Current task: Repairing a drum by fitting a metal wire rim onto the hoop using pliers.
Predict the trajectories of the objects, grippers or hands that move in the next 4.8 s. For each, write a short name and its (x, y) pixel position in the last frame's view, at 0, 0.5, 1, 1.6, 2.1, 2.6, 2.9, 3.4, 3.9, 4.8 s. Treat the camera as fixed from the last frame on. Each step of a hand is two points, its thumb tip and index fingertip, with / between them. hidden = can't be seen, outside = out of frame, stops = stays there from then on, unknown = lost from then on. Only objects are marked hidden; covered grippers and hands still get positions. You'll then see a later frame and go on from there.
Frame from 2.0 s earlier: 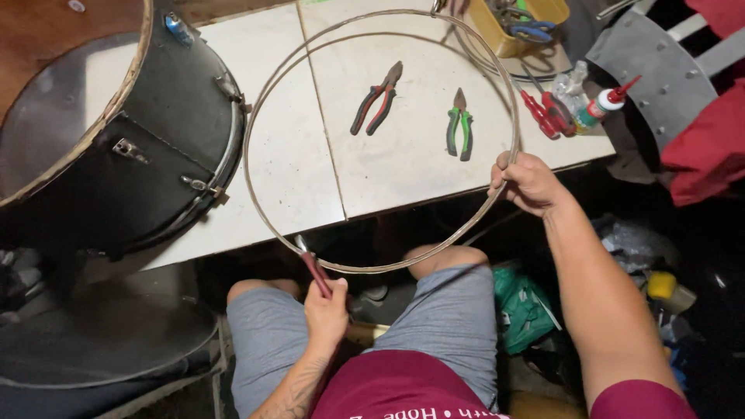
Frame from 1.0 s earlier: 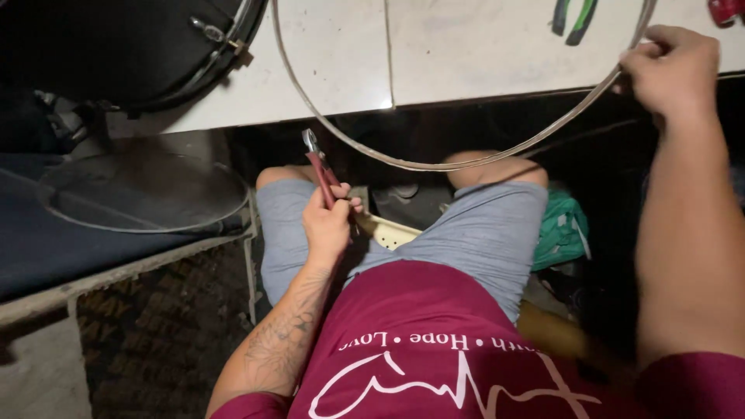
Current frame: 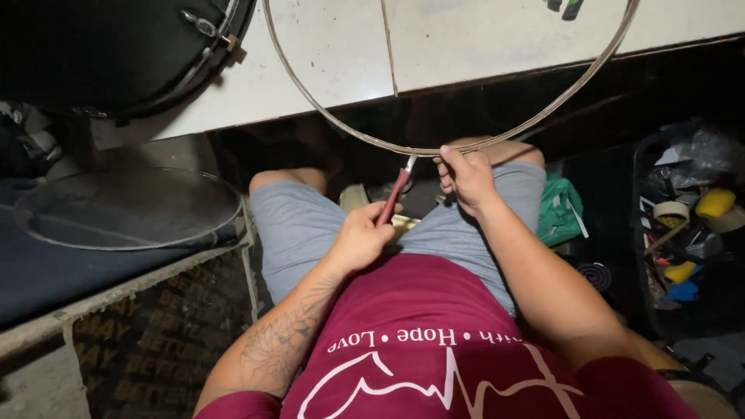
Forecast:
metal drum hoop with wire rim: (428, 152) (431, 154) (429, 156) (426, 151) (420, 152) (413, 152) stops
dark red-handled pliers: (397, 192) (416, 194) (417, 193) (414, 191) (407, 189) (389, 202) (338, 197) (314, 166) (309, 188) (305, 183)
green-handled pliers: (566, 6) (566, 6) (566, 6) (566, 6) (566, 6) outside (534, 47) (465, 205) (425, 200) (434, 193)
left hand: (392, 232)/(401, 209) (420, 232)/(422, 217) (424, 228)/(419, 227) (428, 217)/(409, 201) (413, 221)/(417, 222) (373, 239)/(392, 234) (334, 243)/(355, 226) (325, 209)/(337, 183) (323, 226)/(330, 199) (319, 221)/(326, 194)
right hand: (443, 148)/(436, 161) (441, 149)/(436, 161) (436, 152)/(431, 164) (433, 190)/(431, 193) (432, 199)/(428, 198) outside outside (448, 235)/(440, 227) (421, 232)/(407, 205) (421, 225)/(417, 208)

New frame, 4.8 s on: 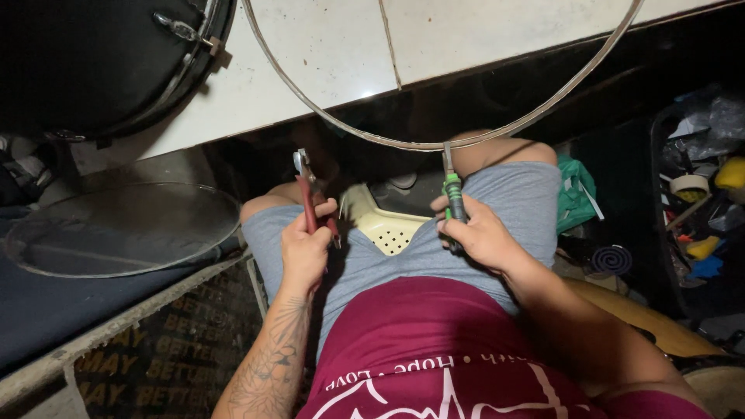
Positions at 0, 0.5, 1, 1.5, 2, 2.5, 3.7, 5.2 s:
dark red-handled pliers: (310, 192) (308, 193) (314, 193) (340, 181) (363, 164) (367, 148) (367, 164) (376, 168)
green-handled pliers: (453, 192) (452, 198) (453, 203) (450, 203) (453, 199) (448, 185) (455, 185) (486, 199)
left hand: (328, 233)/(334, 202) (327, 233)/(331, 204) (335, 230)/(337, 204) (349, 210)/(356, 190) (363, 187)/(370, 168) (367, 163)/(376, 133) (369, 186)/(368, 177) (377, 189)/(377, 183)
right hand: (440, 229)/(433, 210) (442, 224)/(448, 207) (443, 213)/(440, 204) (443, 214)/(440, 207) (446, 214)/(438, 207) (451, 214)/(442, 206) stops

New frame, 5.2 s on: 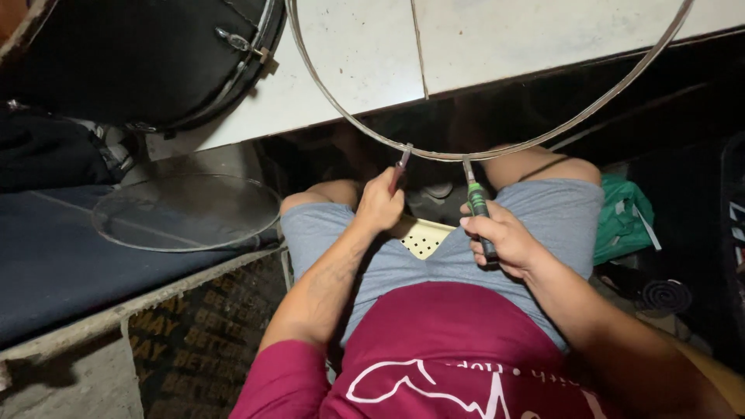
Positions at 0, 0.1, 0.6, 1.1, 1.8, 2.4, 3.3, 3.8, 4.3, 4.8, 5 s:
metal drum hoop with wire rim: (445, 157) (445, 157) (444, 159) (444, 158) (443, 157) (444, 160) (446, 160) (455, 162) stops
dark red-handled pliers: (399, 171) (398, 175) (409, 173) (413, 165) (412, 182) (418, 181) (427, 170) (430, 173) (432, 174) (432, 179) (429, 184)
green-handled pliers: (477, 203) (478, 202) (476, 204) (477, 203) (474, 201) (476, 204) (478, 205) (494, 208) (507, 205) stops
left hand: (398, 192)/(399, 186) (396, 199)/(395, 198) (408, 196)/(411, 173) (413, 182)/(413, 174) (416, 204)/(414, 177) (420, 199)/(417, 191) (428, 178)/(429, 154) (428, 185)/(431, 157) (428, 181)/(433, 156) (433, 190)/(431, 169) (429, 204)/(425, 194)
right hand: (462, 223)/(458, 215) (462, 225)/(459, 215) (462, 225)/(459, 214) (465, 223)/(461, 212) (461, 221)/(459, 213) (462, 224)/(460, 214) (465, 226)/(462, 214) (482, 230)/(480, 228) (495, 220)/(493, 219) stops

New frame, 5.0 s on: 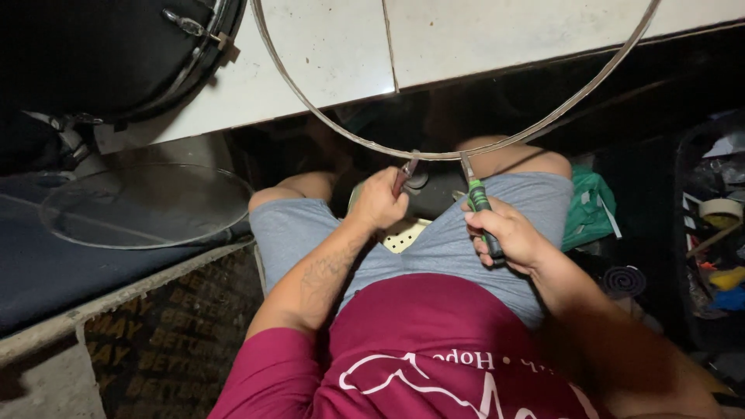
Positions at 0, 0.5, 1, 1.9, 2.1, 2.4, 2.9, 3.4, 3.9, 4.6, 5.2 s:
dark red-handled pliers: (404, 176) (407, 186) (410, 179) (419, 183) (420, 182) (422, 191) (372, 171) (360, 156) (365, 153) (372, 153) (372, 153)
left hand: (403, 196)/(400, 186) (410, 213)/(405, 218) (410, 200)/(409, 176) (420, 206)/(416, 192) (419, 205)/(414, 196) (430, 216)/(423, 216) (376, 196)/(376, 176) (360, 172)/(355, 168) (364, 166)/(375, 144) (367, 165)/(377, 137) (369, 166)/(374, 149)

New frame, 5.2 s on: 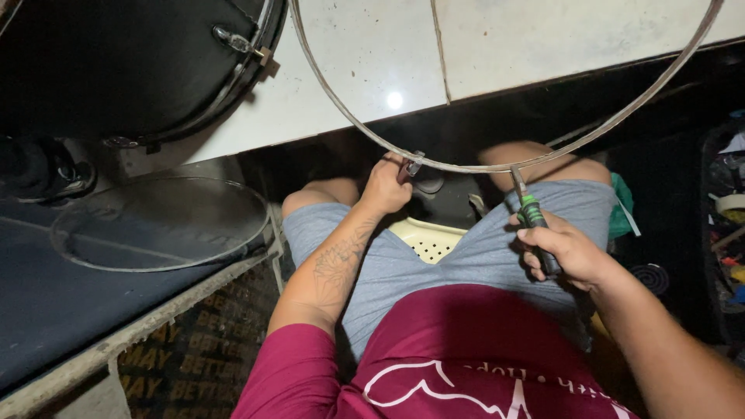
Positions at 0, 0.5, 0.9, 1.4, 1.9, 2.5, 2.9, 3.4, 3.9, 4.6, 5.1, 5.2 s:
metal drum hoop with wire rim: (470, 169) (470, 170) (470, 169) (466, 167) (467, 167) (475, 168) (483, 169) (489, 173) (490, 173) (492, 180) stops
dark red-handled pliers: (410, 168) (410, 168) (414, 168) (414, 168) (425, 171) (434, 174) (438, 174) (444, 176) (446, 180) (381, 177) (367, 178) (346, 179)
green-handled pliers: (531, 213) (531, 214) (530, 214) (529, 213) (527, 215) (526, 213) (526, 214) (525, 218) (523, 217) (598, 208) (621, 156) (640, 169)
left hand: (407, 181)/(412, 163) (406, 182)/(415, 153) (407, 179)/(419, 154) (406, 179)/(419, 158) (417, 179)/(430, 154) (427, 184)/(438, 160) (427, 186)/(438, 159) (432, 185)/(442, 160) (442, 191)/(449, 174) (410, 200)/(403, 180) (408, 193)/(392, 162) (387, 191)/(379, 165)
right hand: (520, 236)/(510, 226) (520, 236)/(511, 229) (520, 237)/(510, 227) (519, 237)/(510, 226) (514, 235)/(507, 228) (513, 233)/(509, 226) (512, 234)/(508, 227) (513, 237)/(505, 227) (512, 238)/(503, 226) (575, 223)/(571, 206) (591, 161)/(597, 146) (607, 175)/(609, 157)

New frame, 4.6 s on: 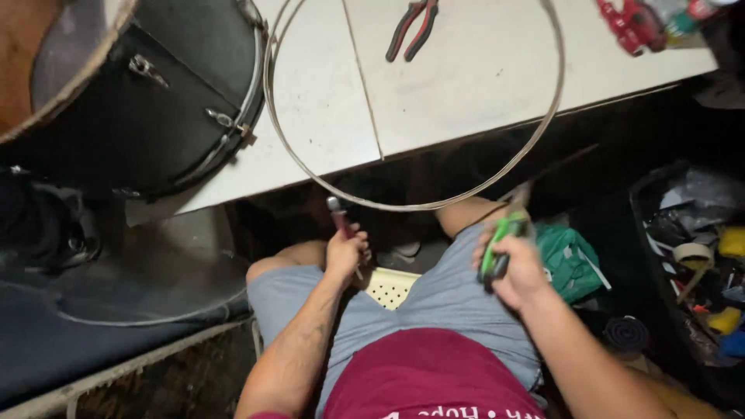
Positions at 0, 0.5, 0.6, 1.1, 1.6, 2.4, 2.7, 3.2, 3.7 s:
dark red-handled pliers: (342, 225) (320, 217) (300, 215) (275, 218) (325, 199) (302, 186) (306, 206) (315, 236) (373, 245)
green-handled pliers: (506, 232) (517, 190) (532, 198) (551, 199) (517, 177) (485, 204) (492, 241) (492, 254) (491, 237)
left hand: (367, 244)/(363, 228) (352, 227)/(342, 205) (332, 223)/(329, 205) (307, 233)/(300, 204) (351, 224)/(343, 198) (330, 204)/(327, 194) (333, 232)/(326, 209) (343, 250)/(333, 253) (373, 272)/(381, 253)
right hand: (490, 245)/(487, 232) (495, 195)/(498, 184) (508, 205)/(509, 191) (528, 215)/(524, 186) (503, 198)/(494, 172) (471, 227)/(461, 200) (482, 265)/(464, 237) (483, 275)/(472, 255) (473, 248)/(471, 242)

